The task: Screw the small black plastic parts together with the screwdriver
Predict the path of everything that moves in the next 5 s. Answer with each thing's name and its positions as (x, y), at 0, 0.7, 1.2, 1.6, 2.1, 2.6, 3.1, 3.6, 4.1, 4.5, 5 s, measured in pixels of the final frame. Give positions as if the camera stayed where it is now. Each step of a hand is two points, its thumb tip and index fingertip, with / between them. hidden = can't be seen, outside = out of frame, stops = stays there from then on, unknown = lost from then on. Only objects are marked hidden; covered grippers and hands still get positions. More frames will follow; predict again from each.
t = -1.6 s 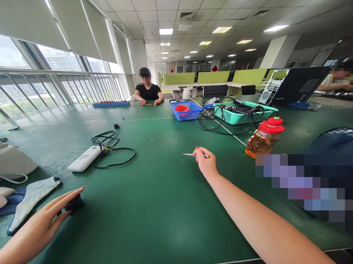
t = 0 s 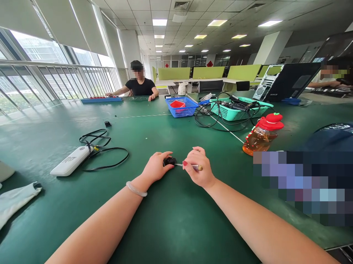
small screwdriver: (189, 166) (185, 170) (184, 175) (185, 169) (191, 161) (187, 161) (191, 157) (188, 161) (184, 167) (184, 169) (185, 166)
right hand: (184, 160)/(187, 171) (178, 167)/(182, 175) (175, 172)/(180, 178) (179, 166)/(183, 173) (188, 153)/(187, 166) (182, 158)/(183, 166) (184, 151)/(187, 161) (183, 152)/(186, 164) (177, 160)/(183, 171) (175, 165)/(180, 174) (177, 161)/(181, 170)

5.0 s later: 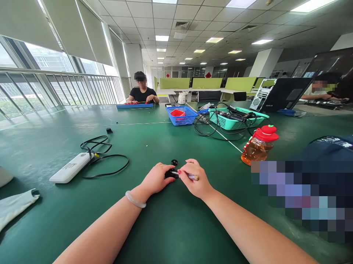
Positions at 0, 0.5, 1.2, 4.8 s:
small screwdriver: (186, 175) (188, 171) (186, 164) (189, 168)
black plastic housing: (171, 174) (168, 168) (167, 172) (32, 235)
left hand: (174, 178)/(176, 168) (171, 168)/(173, 159) (172, 170)/(171, 161) unknown
right hand: (178, 170)/(182, 179) (184, 165)/(184, 174) (184, 160)/(181, 164) (190, 159)/(185, 169)

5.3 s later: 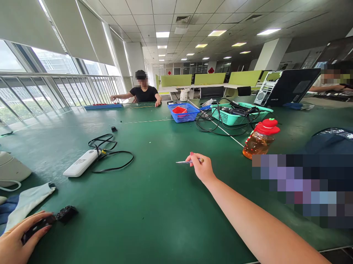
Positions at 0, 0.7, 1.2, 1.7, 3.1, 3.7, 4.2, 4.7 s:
small screwdriver: (190, 161) (189, 162) (189, 162) (189, 162) (186, 160) (188, 152) (184, 165) (182, 170)
black plastic housing: (64, 213) (71, 209) (73, 209) (70, 207) (113, 190) (173, 166) stops
right hand: (191, 153)/(186, 164) (190, 153)/(186, 164) (190, 153)/(186, 164) (190, 153)/(186, 164) (186, 155)/(182, 163) (186, 155)/(184, 152) (184, 166)/(180, 167) (181, 169)/(177, 171)

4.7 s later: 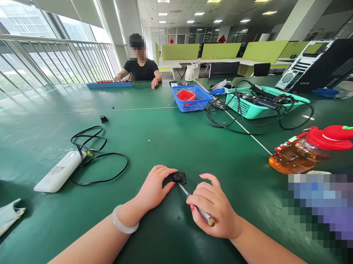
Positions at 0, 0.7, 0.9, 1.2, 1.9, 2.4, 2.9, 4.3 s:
small screwdriver: (196, 205) (189, 204) (190, 200) (191, 203) (192, 206) (193, 201) (198, 191) (198, 194)
right hand: (196, 203)/(190, 207) (187, 204)/(182, 206) (189, 200)/(184, 202) (190, 203)/(187, 208) (192, 206)/(187, 212) (193, 201)/(188, 205) (194, 188)/(193, 192) (194, 194)/(192, 199)

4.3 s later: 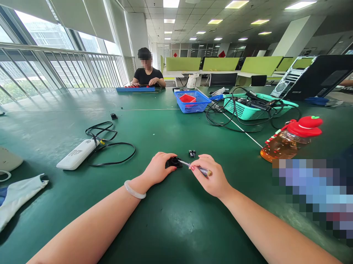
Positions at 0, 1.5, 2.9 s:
small screwdriver: (195, 167) (212, 156) (208, 156)
black plastic housing: (173, 163) (183, 168) (46, 205)
small black plastic insert: (192, 153) hidden (58, 205)
left hand: (175, 167)/(177, 157) (187, 174)/(189, 167) (38, 197)/(53, 185)
right hand: (192, 167)/(190, 172) (213, 151)/(209, 158) (209, 151)/(205, 157)

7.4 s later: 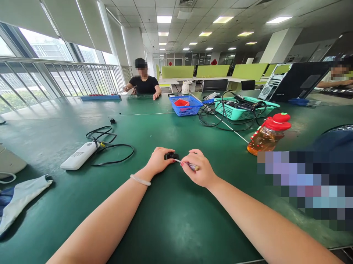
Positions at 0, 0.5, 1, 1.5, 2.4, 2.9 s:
small screwdriver: (187, 164) (182, 175) (187, 162) (184, 166) (185, 163) (188, 159)
right hand: (183, 163)/(183, 168) (176, 176)/(178, 177) (182, 160)/(183, 165) (178, 167)/(178, 170) (181, 162)/(180, 167) (184, 157)/(183, 162)

